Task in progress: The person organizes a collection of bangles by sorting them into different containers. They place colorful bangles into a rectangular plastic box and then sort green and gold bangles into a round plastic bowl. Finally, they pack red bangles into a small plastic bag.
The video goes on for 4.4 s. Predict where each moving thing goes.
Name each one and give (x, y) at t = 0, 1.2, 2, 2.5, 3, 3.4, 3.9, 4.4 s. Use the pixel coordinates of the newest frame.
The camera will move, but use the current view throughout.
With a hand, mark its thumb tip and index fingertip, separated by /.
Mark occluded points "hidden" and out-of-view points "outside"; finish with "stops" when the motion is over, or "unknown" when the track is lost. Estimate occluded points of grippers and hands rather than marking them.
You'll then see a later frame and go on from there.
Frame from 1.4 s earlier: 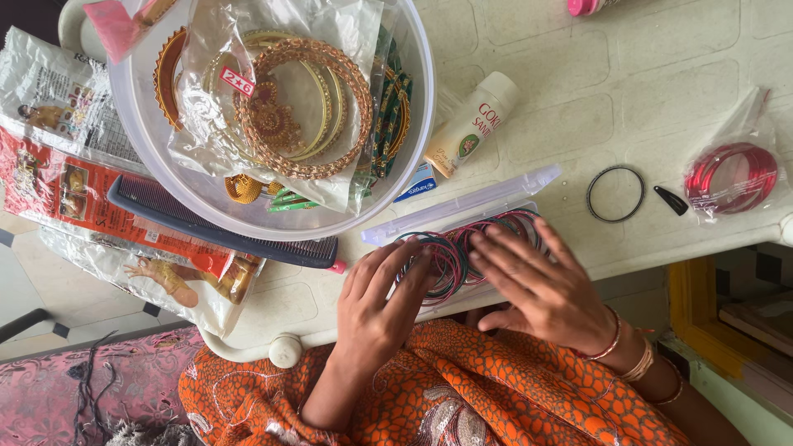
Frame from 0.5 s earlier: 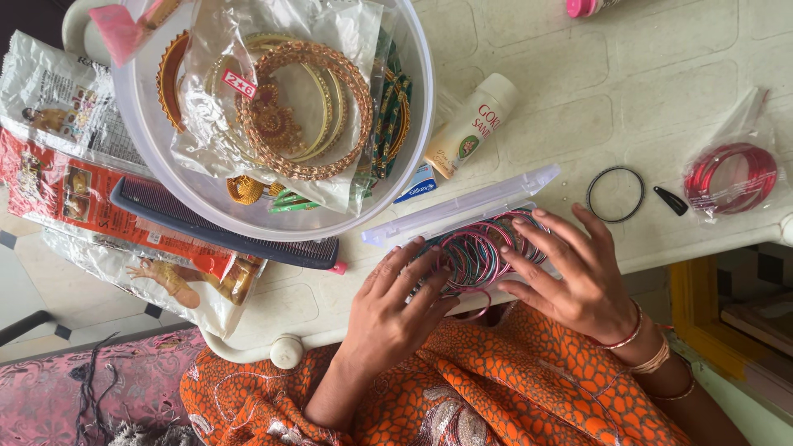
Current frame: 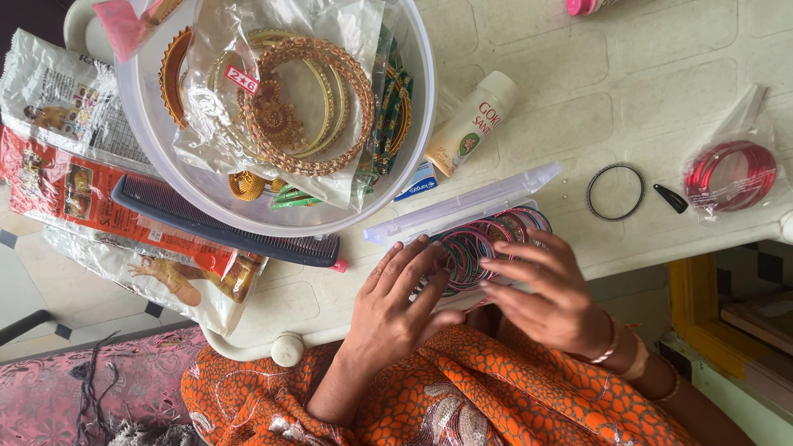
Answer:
left hand: (463, 316)/(444, 273) (476, 317)/(453, 247) (483, 321)/(481, 254) (483, 317)/(478, 252) (384, 319)/(338, 254) (438, 371)/(425, 314) (427, 325)/(441, 313) (436, 301)/(437, 269)
right hand: (497, 299)/(492, 287) (508, 261)/(514, 228) (497, 305)/(513, 227) (496, 304)/(511, 229) (472, 339)/(459, 265) (546, 367)/(587, 318) (518, 282)/(512, 270) (519, 267)/(522, 257)

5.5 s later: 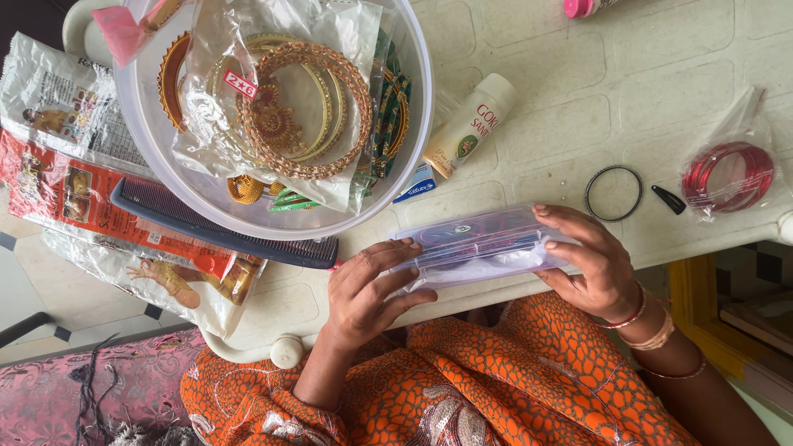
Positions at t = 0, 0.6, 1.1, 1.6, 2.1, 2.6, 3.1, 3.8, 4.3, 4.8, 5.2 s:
translucent rectangular plastic box: (477, 248) (473, 245) (468, 245) (456, 250) (458, 249) (456, 249) (460, 247) (580, 199) (568, 70) (599, 88) (599, 88)
bunch of thin pink and teal bangles: (477, 243) (473, 242) (471, 242) (450, 242) (451, 242) (450, 242) (459, 243) (580, 199) (572, 71) (605, 92) (605, 92)
single dark metallic bangle: (613, 193) (613, 193) (613, 193) (613, 193) (613, 193) (613, 193) (613, 193) (613, 193) (613, 193) (613, 193) (546, 252)
left hand: (438, 299)/(412, 267) (430, 277)/(413, 277) (461, 303)/(429, 272) (506, 277)/(508, 232) (505, 284)/(510, 268) (500, 293)/(506, 272) (416, 291)/(406, 285) (355, 284)/(320, 277) (408, 237)/(403, 204) (415, 256)/(416, 232) (486, 303)/(492, 266)
right hand: (526, 264)/(552, 242) (526, 256)/(542, 250) (521, 266)/(553, 249) (521, 265)/(541, 231) (515, 269)/(534, 252) (516, 264)/(534, 257) (513, 266)/(543, 248) (626, 252)/(694, 237) (544, 171)/(533, 160) (618, 228)/(629, 207) (557, 278)/(562, 269)

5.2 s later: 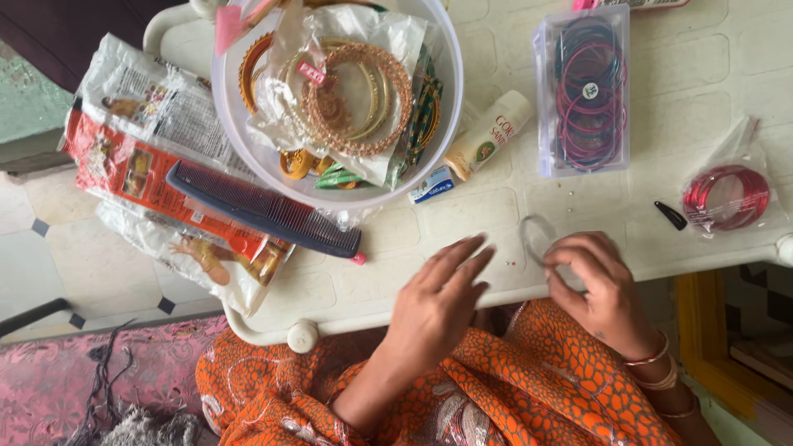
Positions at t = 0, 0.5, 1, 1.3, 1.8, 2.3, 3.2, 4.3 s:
single dark metallic bangle: (539, 242) (441, 269) (315, 333) (309, 336) (344, 253) (371, 190) (308, 331) (344, 300)
round translucent plastic bowl: (337, 87) (337, 87) (413, 133) (526, 248) (549, 291) (577, 263) (477, 265) (477, 265)
clear bag of ornate gold bangles: (347, 95) (347, 95) (416, 153) (536, 264) (540, 304) (569, 278) (464, 275) (629, 191)
narrow pink and orange packet: (248, 17) (248, 17) (342, 96) (445, 208) (461, 249) (503, 219) (400, 248) (398, 240)
bunch of light green bangles: (339, 178) (339, 178) (407, 243) (512, 362) (538, 402) (564, 357) hidden (494, 353)
left hand: (483, 289)/(489, 252) (427, 292)/(432, 290) (324, 325)/(327, 305) (337, 334)/(348, 326) (385, 307)/(347, 272) (427, 206)/(371, 157) (372, 324)/(300, 289) (412, 296)/(351, 264)
right hand: (550, 270)/(554, 261) (504, 270)/(519, 208) (467, 213)/(512, 188) (584, 316)/(645, 287) (617, 349)/(670, 323) (636, 332)/(683, 302) (472, 327)/(439, 240) (662, 199)/(642, 187)

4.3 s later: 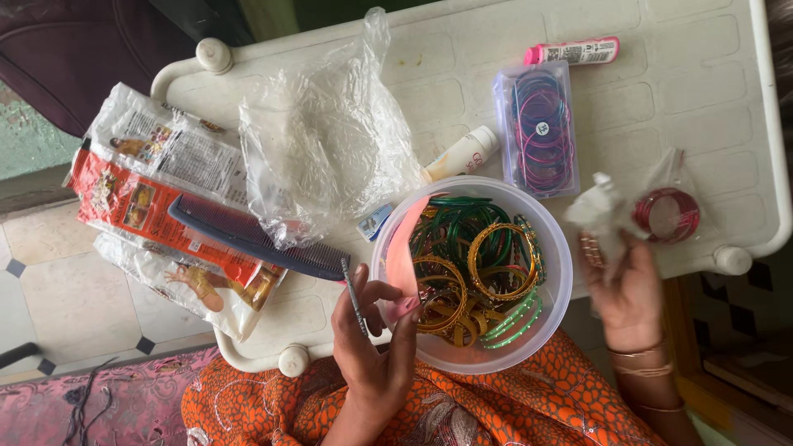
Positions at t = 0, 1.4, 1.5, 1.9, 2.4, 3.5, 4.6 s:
single dark metallic bangle: (354, 300) (366, 314) (374, 312) (340, 325) (308, 335) hidden (377, 292)
round translucent plastic bowl: (472, 274) (472, 274) (472, 274) (472, 274) (500, 301) (474, 273) (471, 287)
clear bag of ornate gold bangles: (602, 223) (565, 219) stops
narrow pink and orange packet: (401, 251) (405, 244) (403, 247) (400, 262) (358, 273) (342, 197) (342, 197)
bunch of light green bangles: (512, 322) (512, 322) (512, 322) (512, 322) (518, 360) (490, 335) (487, 311)
pair of studded gold bangles: (503, 261) hidden hidden hidden (493, 344) (435, 277) (457, 246)
left hand: (410, 309)/(357, 274) (389, 309)/(366, 310) (400, 300)/(372, 303) (372, 327)/(347, 329) (322, 350)/(301, 344) (421, 296)/(363, 239) (400, 306)/(377, 251)
right hand: (631, 230)/(613, 221) (488, 292)/(474, 261) (442, 305)/(436, 241) (461, 289)/(444, 260) (507, 320)/(498, 303) (460, 271)/(452, 238) (514, 295)/(498, 275)

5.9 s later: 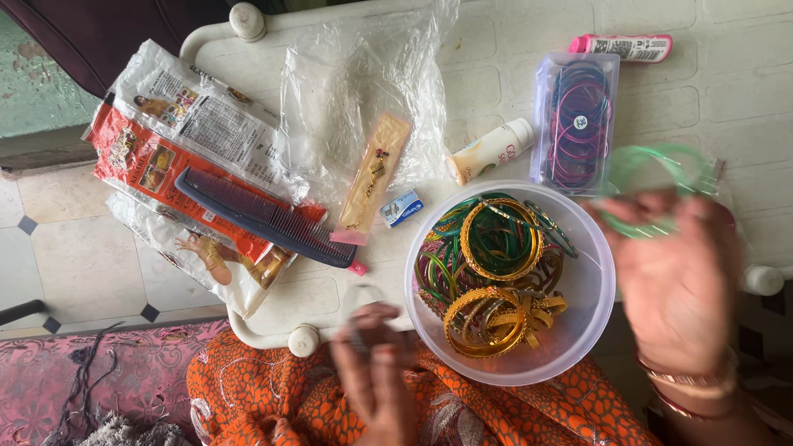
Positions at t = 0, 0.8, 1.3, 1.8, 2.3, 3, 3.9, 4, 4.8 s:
round translucent plastic bowl: (509, 282) (509, 282) (509, 282) (509, 282) (509, 282) (509, 282) (509, 282) (504, 284) (512, 173)
bunch of light green bangles: (657, 190) (668, 280) (513, 342) (402, 273) (457, 307) (473, 240) (474, 241) (474, 241) (493, 130)
dark green gold-trimmed bangles: (550, 228) (550, 228) (550, 228) (510, 218) (649, 242) (690, 256) (481, 263) (460, 252) (400, 308)
pair of studded gold bangles: (501, 239) (501, 239) (501, 239) (501, 239) (501, 239) (501, 239) (501, 239) (501, 239) (519, 131)
left hand: (381, 344)/(369, 313) (461, 313)/(435, 272) (493, 367)/(498, 344) (444, 321)/(450, 295) (452, 336)/(461, 318) (485, 294)/(487, 242) (482, 294)/(476, 262) (458, 301)/(465, 275) (381, 326)/(402, 309)
right hand: (703, 216)/(683, 206) (641, 352)/(624, 334) (556, 372)/(558, 322) (535, 247)/(540, 207) (722, 271)/(706, 223) (737, 297)/(731, 253) (583, 260)/(611, 209) (573, 249)/(581, 196) (624, 193)/(622, 162)

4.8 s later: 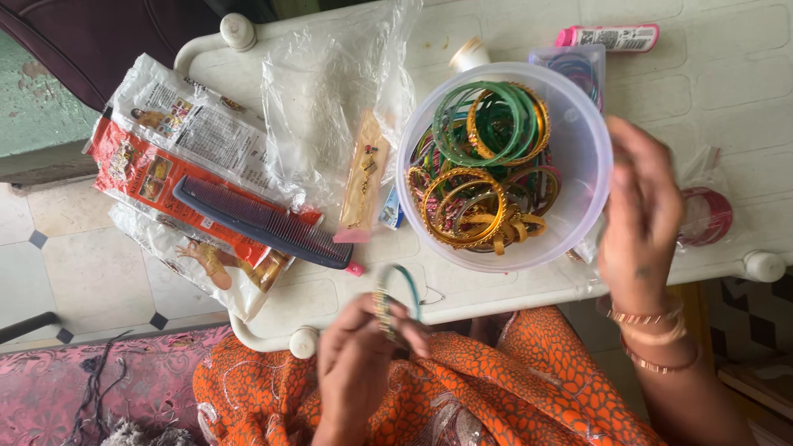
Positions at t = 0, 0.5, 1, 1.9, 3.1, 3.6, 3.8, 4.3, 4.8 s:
round translucent plastic bowl: (504, 166) (517, 163) (517, 163) (517, 163) (517, 163) (517, 163) (517, 163) (514, 254) (505, 261)
bunch of light green bangles: (483, 124) (497, 121) (497, 121) (497, 121) (497, 121) (497, 121) (497, 121) (493, 240) (469, 275)
dark green gold-trimmed bangles: (396, 305) (481, 329) (471, 355) (443, 330) (512, 321) (503, 325) (382, 287) (357, 197) (402, 227)
pair of studded gold bangles: (509, 124) (522, 121) (522, 121) (522, 121) (522, 121) (522, 121) (522, 121) (515, 232) (489, 255)
left hand: (379, 323)/(399, 306) (491, 338)/(508, 339) (496, 359)/(507, 355) (531, 327)/(540, 308) (486, 356)/(507, 334) (499, 377)/(499, 358) (423, 333)/(416, 307) (416, 240)/(375, 180) (433, 262)/(415, 221)
right hand: (621, 184)/(619, 152) (471, 373)/(463, 284) (461, 381)/(446, 315) (492, 385)/(453, 292) (529, 368)/(481, 289) (558, 356)/(519, 289) (581, 320)/(612, 262) (532, 316)/(546, 302) (526, 362)/(557, 307)

